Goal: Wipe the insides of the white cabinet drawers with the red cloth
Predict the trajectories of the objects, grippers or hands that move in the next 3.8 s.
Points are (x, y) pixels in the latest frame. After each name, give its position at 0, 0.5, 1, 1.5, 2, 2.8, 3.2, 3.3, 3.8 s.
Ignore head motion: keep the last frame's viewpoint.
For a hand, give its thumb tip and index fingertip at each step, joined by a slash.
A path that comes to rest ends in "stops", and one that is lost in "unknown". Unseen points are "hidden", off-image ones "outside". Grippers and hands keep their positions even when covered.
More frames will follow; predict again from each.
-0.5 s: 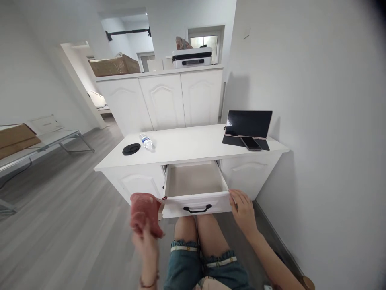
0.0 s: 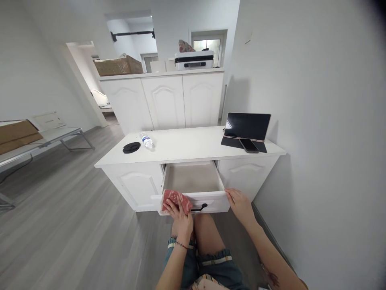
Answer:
red patterned cloth: (177, 201) (198, 198) (219, 203) (218, 213) (198, 218) (162, 207) (176, 202) (184, 202) (205, 199)
left hand: (185, 208)/(177, 197) (208, 210)/(206, 193) (231, 218)/(232, 202) (225, 224)/(229, 209) (196, 225)/(205, 212) (161, 216)/(168, 206) (180, 213)/(184, 203) (186, 213)/(191, 203) (208, 211)/(215, 200)
right hand: (227, 193)/(223, 192) (227, 186)/(224, 192) (228, 184)/(228, 195) (221, 193)/(226, 192) (221, 192)/(226, 192) (221, 192)/(226, 193) (221, 192)/(226, 193) (221, 193)/(226, 193) (223, 188)/(225, 193)

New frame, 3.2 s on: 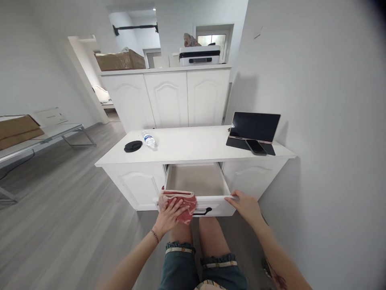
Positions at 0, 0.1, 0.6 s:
red patterned cloth: (179, 205) (187, 205) (210, 203)
left hand: (183, 217)/(188, 206) (189, 217)/(195, 206) (213, 216)/(220, 205)

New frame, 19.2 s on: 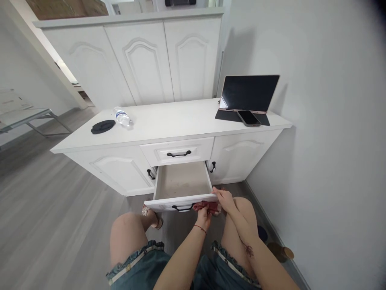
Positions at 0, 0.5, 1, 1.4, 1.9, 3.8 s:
red patterned cloth: (200, 208) (189, 212) (169, 213) (156, 211) hidden (142, 242)
right hand: (212, 190)/(213, 189) (212, 190)/(212, 196) (213, 190)/(211, 196) (212, 190)/(211, 197) (212, 191)/(211, 198) (183, 209)/(185, 214)

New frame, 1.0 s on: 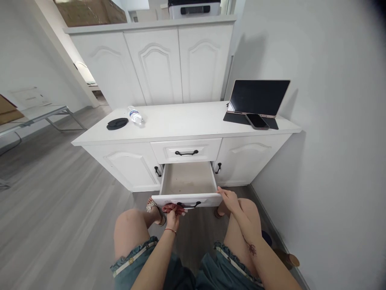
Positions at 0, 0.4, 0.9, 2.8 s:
red patterned cloth: (174, 209) (162, 206) hidden (150, 232)
left hand: (179, 205)/(175, 207) (165, 204)/(162, 203) unknown
right hand: (218, 189)/(216, 195) (218, 189)/(217, 196) (217, 189)/(216, 197) (188, 206)/(190, 211)

